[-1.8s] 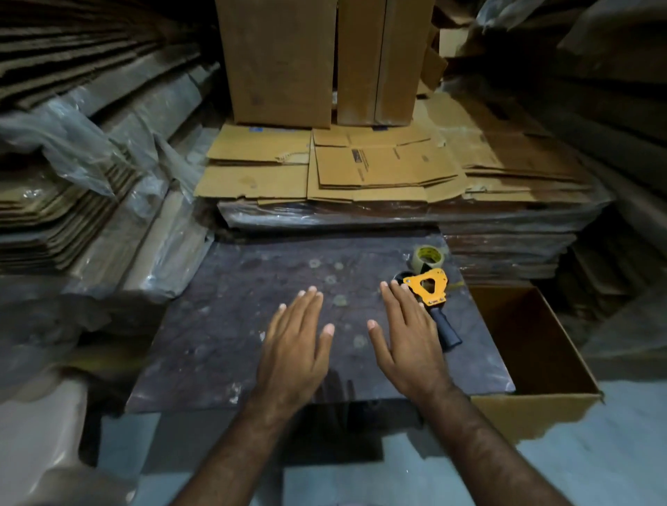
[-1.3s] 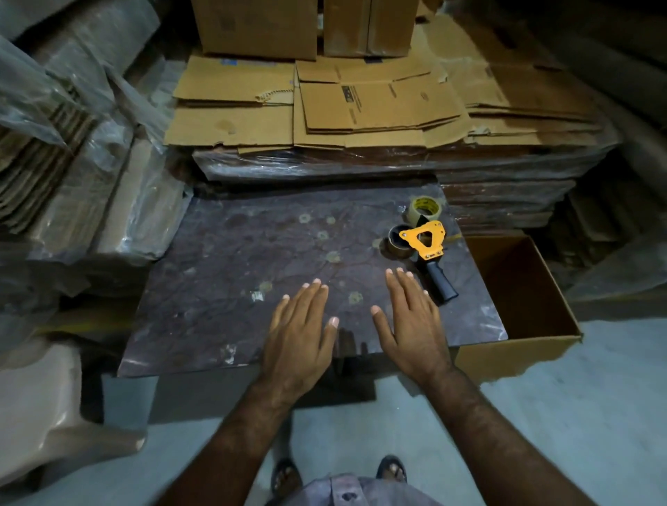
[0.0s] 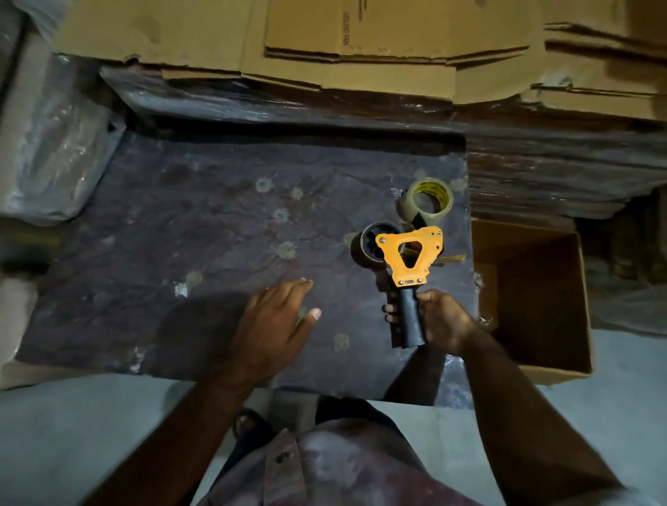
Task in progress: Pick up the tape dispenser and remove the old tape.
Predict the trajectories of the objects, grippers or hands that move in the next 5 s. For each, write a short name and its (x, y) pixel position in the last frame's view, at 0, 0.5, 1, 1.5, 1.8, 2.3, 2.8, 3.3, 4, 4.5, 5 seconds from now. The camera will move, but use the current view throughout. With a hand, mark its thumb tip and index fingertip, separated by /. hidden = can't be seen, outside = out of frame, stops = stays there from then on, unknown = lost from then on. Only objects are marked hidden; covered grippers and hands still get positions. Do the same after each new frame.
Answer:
yellow and black tape dispenser: (407, 271) (391, 262) (232, 268) (140, 317) (151, 305) (193, 286) (240, 282) (298, 279) (311, 266) (258, 244) (229, 257)
brown tape roll: (375, 245) (362, 233) (221, 205) (105, 268) (132, 261) (183, 243) (254, 237) (320, 236) (327, 218) (268, 192) (216, 185)
left hand: (315, 310)/(305, 287) (292, 312)/(287, 288) (183, 255)/(199, 260) (90, 248)/(133, 258) (90, 234)/(129, 259) (122, 214)/(166, 237) (209, 270)/(185, 231) (273, 282)/(263, 248) (303, 262)/(276, 258) (248, 254)/(217, 262) (214, 195)/(194, 118)
right hand: (418, 299)/(395, 303) (357, 286)/(361, 294) (222, 285)/(222, 307) (118, 359)/(120, 381) (150, 344)/(124, 367) (178, 293)/(175, 344) (237, 287)/(232, 340) (297, 281)/(295, 332) (305, 269)/(306, 321) (247, 249)/(257, 296) (194, 268)/(224, 301)

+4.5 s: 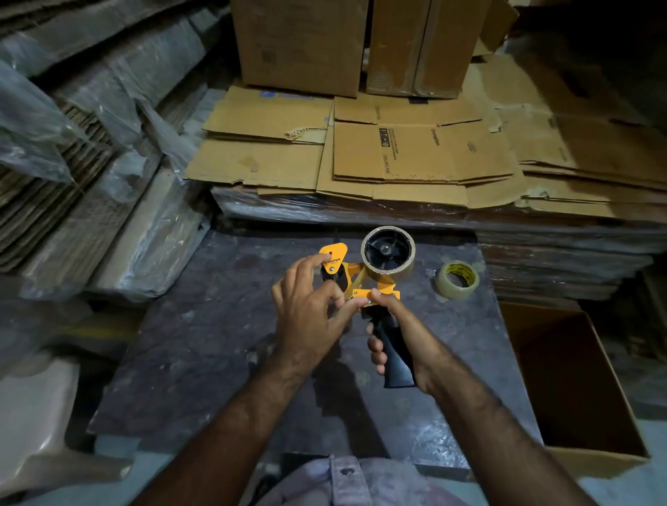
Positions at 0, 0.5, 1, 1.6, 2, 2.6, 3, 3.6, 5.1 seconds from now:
yellow and black tape dispenser: (371, 292) (353, 302) (340, 305) (341, 305) (374, 300) (418, 332) (424, 342) (408, 346) (368, 368)
brown tape roll: (388, 254) (356, 249) (350, 261) (352, 257) (375, 252) (384, 317) (395, 319) (424, 311) (386, 330)
left hand: (365, 299)/(339, 306) (361, 253)/(335, 213) (343, 282)/(375, 229) (361, 287)/(360, 226) (346, 235)/(345, 214) (370, 309)/(369, 312) (375, 321)/(374, 306) (381, 331)/(370, 308) (380, 324)/(375, 321)
right hand: (368, 293)/(368, 333) (336, 305)/(339, 339) (324, 311)/(332, 345) (330, 311)/(335, 347) (374, 320)/(367, 339) (413, 367)/(432, 363) (422, 380)/(428, 363) (431, 380)/(412, 381) (389, 334)/(396, 342)

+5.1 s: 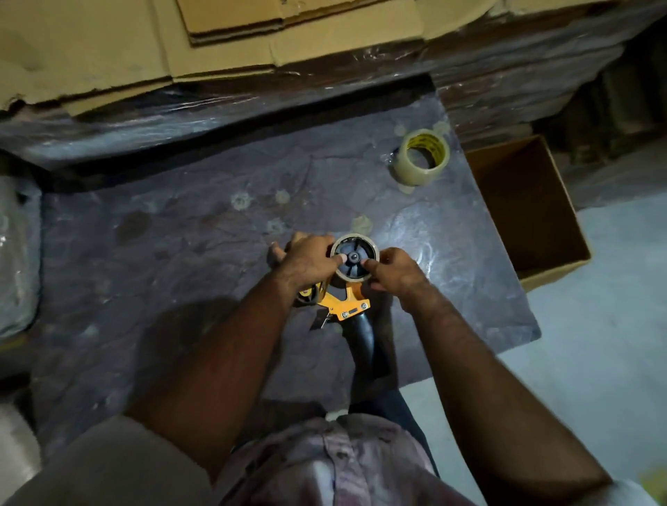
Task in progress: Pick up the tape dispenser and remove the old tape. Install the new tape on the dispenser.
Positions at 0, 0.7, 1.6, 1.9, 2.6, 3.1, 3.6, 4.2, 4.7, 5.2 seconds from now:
brown tape roll: (353, 259) (357, 257) (348, 185) (336, 170) (337, 176) stops
clear tape roll with yellow core: (421, 158) (421, 158) (421, 158) (421, 158) (416, 169) (326, 309) (300, 371) (300, 373) (309, 371) (254, 342)
left hand: (344, 256)/(336, 249) (350, 240)/(334, 239) (323, 197)/(320, 168) (308, 213)/(303, 185) (346, 234)/(351, 206) (267, 332)/(269, 268) (218, 399)/(221, 390) (214, 364)/(228, 375) (174, 368)/(192, 370) (162, 368)/(244, 371)
right hand: (359, 262)/(369, 266) (367, 261)/(380, 256) (349, 217)/(355, 151) (338, 196)/(347, 139) (420, 196)/(413, 169) (339, 339)/(335, 279) (296, 369)/(273, 359) (253, 449)/(273, 345) (260, 439)/(273, 342) (244, 434)/(220, 339)

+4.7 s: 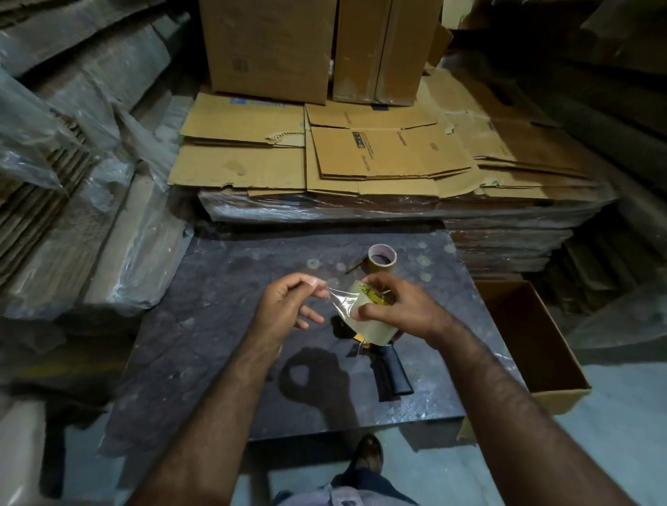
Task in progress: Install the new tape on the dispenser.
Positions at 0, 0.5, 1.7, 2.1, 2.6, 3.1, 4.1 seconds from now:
clear tape roll with yellow core: (371, 312) (346, 287) (379, 287) (389, 300) (389, 300) (385, 304) (381, 311)
left hand: (312, 282)/(321, 282) (315, 271)/(336, 304) (354, 297)/(349, 292) (366, 303)/(358, 304) (359, 319)/(356, 323) (360, 333)/(357, 337) (349, 343)/(347, 345)
right hand: (353, 312)/(360, 282) (333, 332)/(344, 264) (360, 313)/(383, 275) (384, 318)/(388, 271) (402, 318)/(376, 280) (401, 322)/(366, 290) (394, 328)/(369, 302)

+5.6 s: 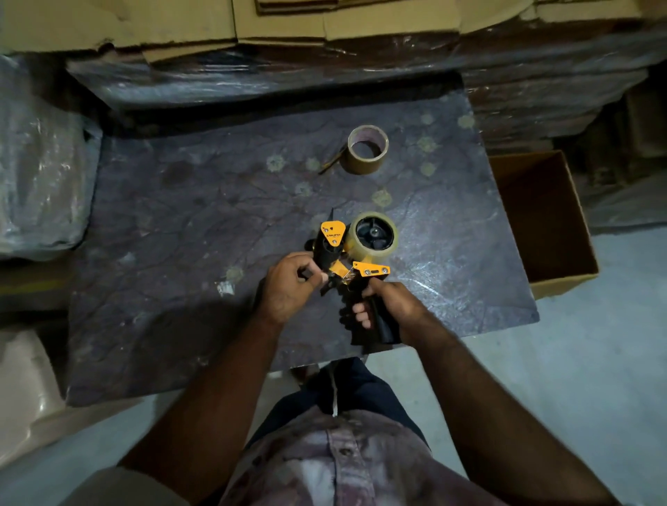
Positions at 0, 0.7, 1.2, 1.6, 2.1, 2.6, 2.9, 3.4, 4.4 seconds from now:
yellow and black tape dispenser: (361, 268) (365, 270) (396, 277) (404, 279) (415, 258) (408, 246) (394, 229) (348, 236) (356, 254)
clear tape roll with yellow core: (372, 237) (380, 235) (419, 241) (422, 246) (437, 222) (426, 213) (417, 192) (364, 198) (376, 213)
left hand: (327, 277)/(320, 276) (319, 275)/(317, 273) (344, 280)/(343, 279) (350, 284)/(345, 287) (325, 282)/(322, 285) (307, 188)/(303, 192) (305, 195)/(297, 198) (286, 136)/(278, 122) (314, 240)/(291, 158)
right hand: (363, 291)/(360, 298) (365, 303)/(350, 302) (397, 315)/(380, 315) (405, 304)/(414, 319) (416, 284)/(425, 297) (416, 276)/(419, 294) (396, 257)/(396, 275) (353, 274)/(352, 294) (352, 294)/(356, 315)

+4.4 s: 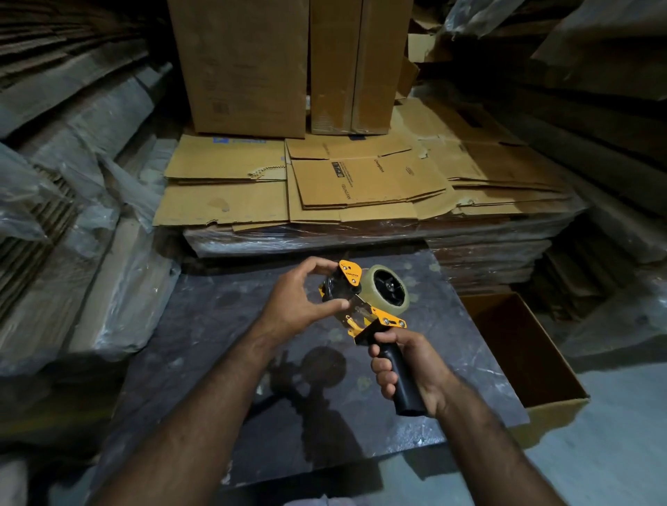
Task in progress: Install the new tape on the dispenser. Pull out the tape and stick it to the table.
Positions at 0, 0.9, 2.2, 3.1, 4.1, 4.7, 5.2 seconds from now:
yellow and black tape dispenser: (373, 316) (401, 324) (415, 341) (454, 361) (477, 426) (480, 429) (482, 449)
clear tape roll with yellow core: (382, 291) (392, 289) (380, 354) (470, 325) (476, 419) (482, 424) (483, 447)
left hand: (350, 307)/(338, 267) (327, 280)/(329, 285) (367, 306)/(371, 328) (399, 354)/(396, 365) (441, 355)/(432, 354) (406, 339)/(414, 337) (447, 382)/(446, 368)
right hand: (372, 341)/(376, 352) (407, 353)/(413, 362) (431, 376)/(438, 365) (458, 393)/(459, 402) (481, 459)/(502, 477) (488, 460)/(507, 484) (495, 483)/(518, 499)

